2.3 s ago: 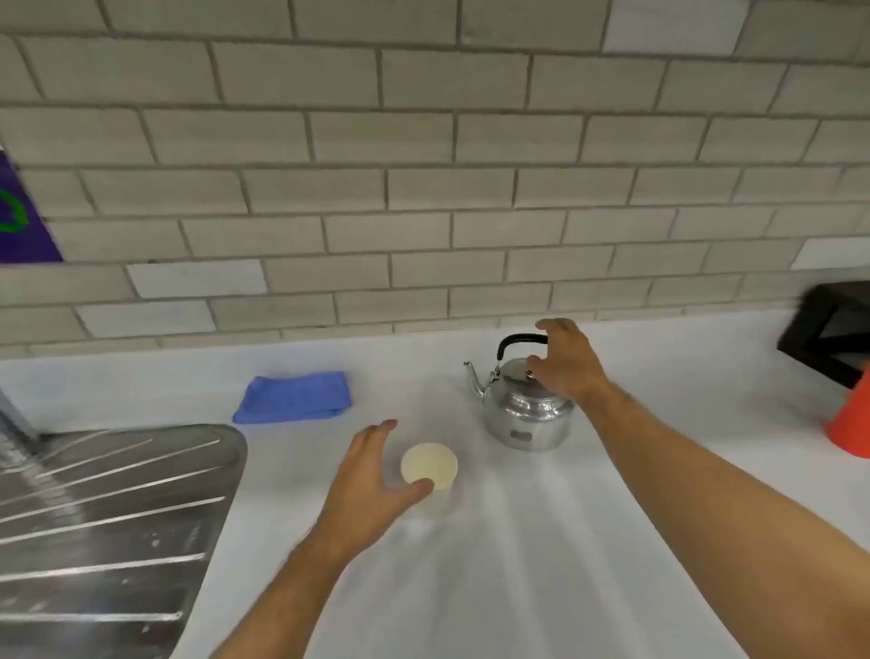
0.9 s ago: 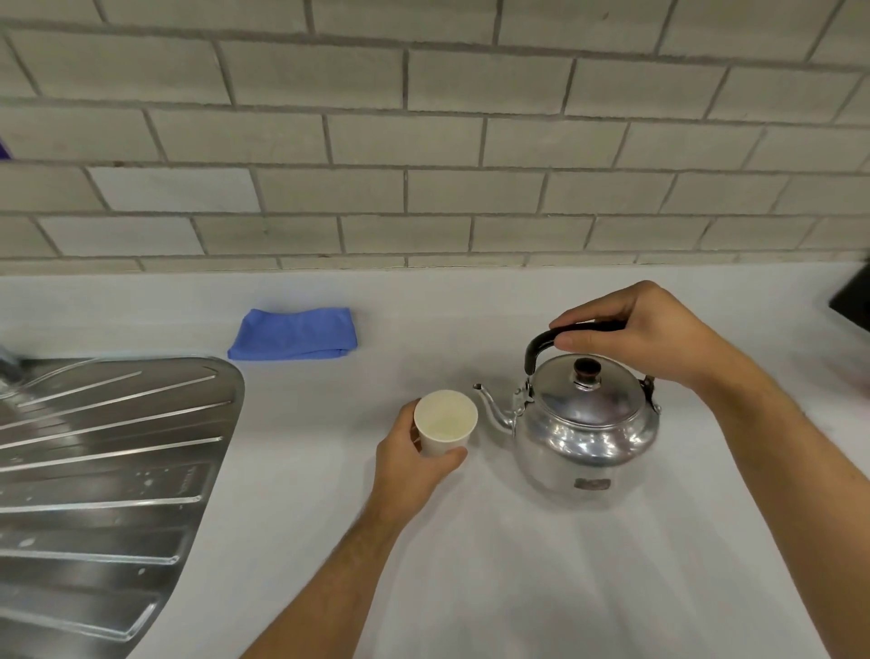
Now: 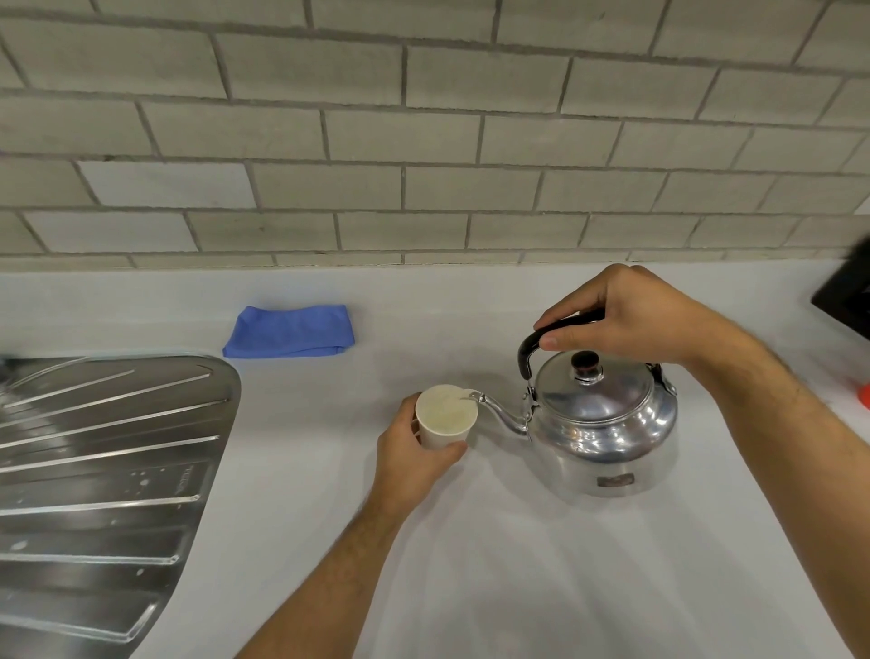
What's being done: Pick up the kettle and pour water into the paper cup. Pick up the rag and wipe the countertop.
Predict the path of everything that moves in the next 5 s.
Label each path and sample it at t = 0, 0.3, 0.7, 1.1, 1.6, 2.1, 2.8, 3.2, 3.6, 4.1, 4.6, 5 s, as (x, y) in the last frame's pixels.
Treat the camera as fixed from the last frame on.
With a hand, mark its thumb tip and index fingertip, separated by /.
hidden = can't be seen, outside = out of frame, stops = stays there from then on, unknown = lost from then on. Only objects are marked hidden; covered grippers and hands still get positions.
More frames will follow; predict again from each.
silver kettle with black handle: (601, 425) (605, 425) (611, 427) (615, 425) (616, 423) (613, 421) (605, 415) (563, 369) (552, 335) (550, 331) stops
left hand: (464, 450)/(439, 398) (464, 451)/(438, 399) (465, 451)/(438, 400) (466, 451)/(437, 397) (466, 451)/(440, 401) (466, 451)/(438, 398) (467, 450)/(439, 394) (461, 453)/(438, 395) (444, 468)/(437, 400) (419, 459)/(436, 408) (293, 366)/(290, 353) (256, 350)/(249, 348)
right hand: (543, 343)/(533, 327) (542, 343)/(534, 327) (545, 344)/(535, 330) (544, 344)/(534, 330) (539, 344)/(530, 330) (536, 342)/(528, 329) (567, 320)/(564, 312) (559, 284)/(561, 274) (554, 261)/(554, 256) (560, 261)/(555, 251) (400, 282)/(393, 277) (336, 339)/(347, 334)

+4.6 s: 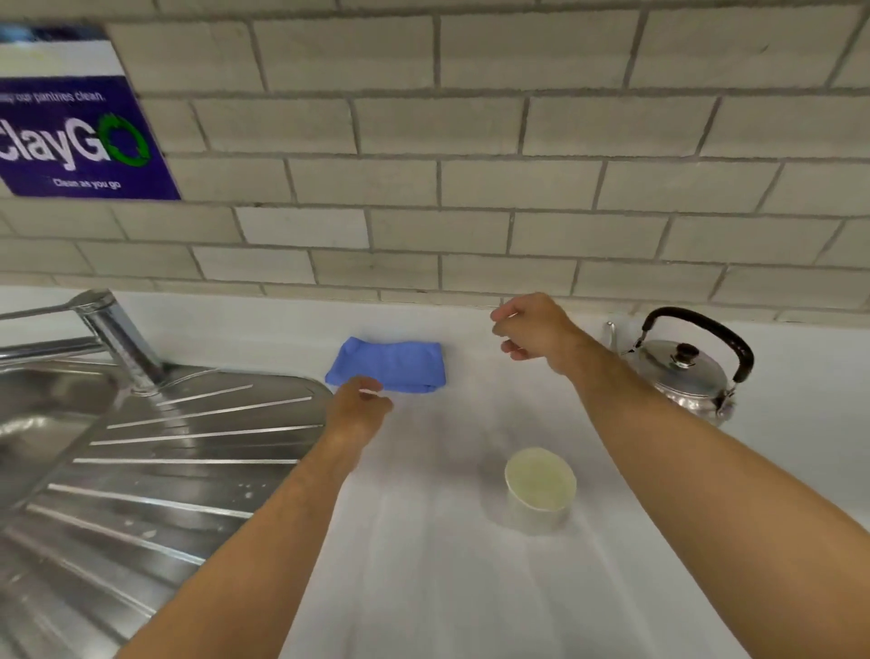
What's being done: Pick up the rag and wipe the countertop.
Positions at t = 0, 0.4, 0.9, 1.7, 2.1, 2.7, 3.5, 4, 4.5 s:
blue folded rag: (390, 364) (390, 364) (382, 357) (392, 532) (390, 503) (405, 523) outside outside outside
left hand: (387, 404)/(385, 391) (355, 381)/(349, 379) (343, 362)/(335, 366) (307, 560)/(324, 512) (285, 603)/(302, 550) (297, 615)/(301, 553) (319, 623)/(320, 556) (321, 626)/(320, 557) (458, 581)/(450, 519)
right hand: (500, 331)/(493, 324) (429, 379)/(440, 374) (417, 361)/(421, 364) (353, 583)/(337, 535) (373, 517)/(347, 505) (382, 538)/(366, 507) outside outside outside

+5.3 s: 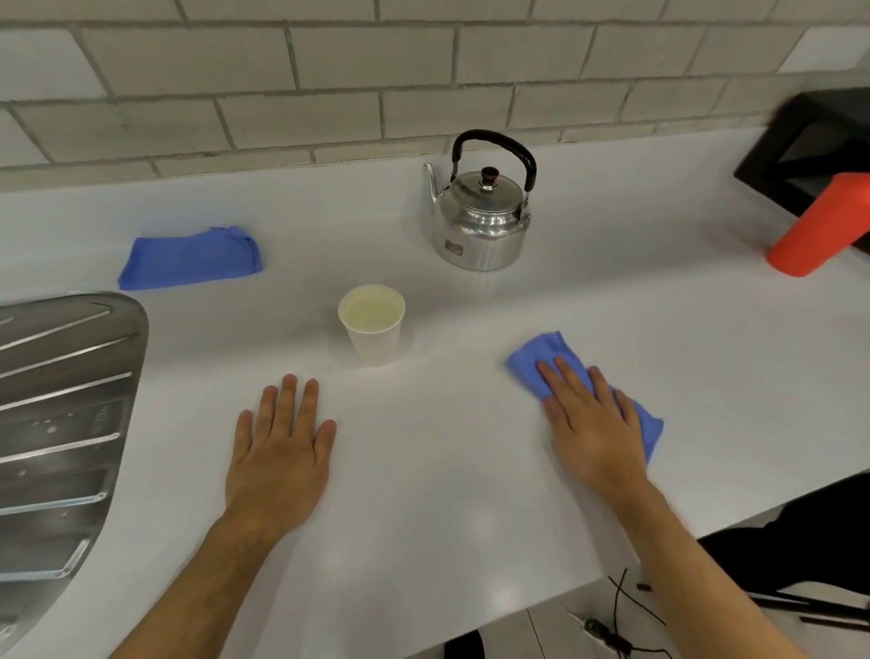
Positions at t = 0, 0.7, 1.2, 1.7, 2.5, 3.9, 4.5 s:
white paper cup: (372, 323) (372, 323) (372, 323) (372, 314) (291, 341) (223, 340) (198, 337)
blue folded rag: (583, 394) (578, 336) (463, 328) (423, 287) (379, 304) (361, 302) (301, 287)
left hand: (324, 422)/(304, 375) (340, 396)/(318, 364) (382, 367)/(334, 325) (412, 332)/(361, 292) (334, 354)/(284, 320) (275, 358)/(219, 314) (251, 354)/(192, 309)
right hand: (555, 397)/(545, 361) (551, 335)/(548, 307) (441, 343)/(422, 316) (403, 296)/(385, 280) (358, 319)/(338, 299) (344, 320)/(324, 298) (270, 307)/(263, 277)

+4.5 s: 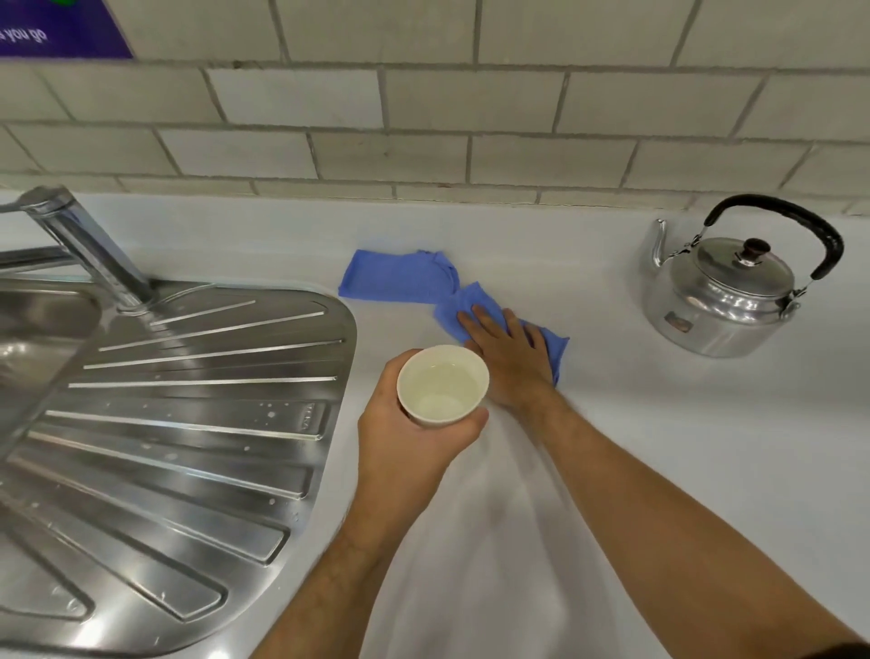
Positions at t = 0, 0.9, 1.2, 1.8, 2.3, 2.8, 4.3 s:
white paper cup: (442, 387) (507, 386) (550, 377) (599, 387) stops
blue folded rag: (500, 330) (618, 340) (658, 422) (771, 401) (722, 510) (529, 539) (401, 258)
left hand: (484, 415)/(439, 355) (549, 418)/(503, 352) (587, 406)/(551, 354) (641, 421)/(597, 363) (553, 496)/(552, 451) (453, 480)/(443, 473) (337, 257)/(360, 252)
right hand: (467, 345)/(464, 311) (593, 349)/(583, 320) (638, 442)/(609, 406) (741, 404)/(722, 367) (682, 524)/(664, 473) (474, 569)/(456, 507) (465, 273)/(447, 260)

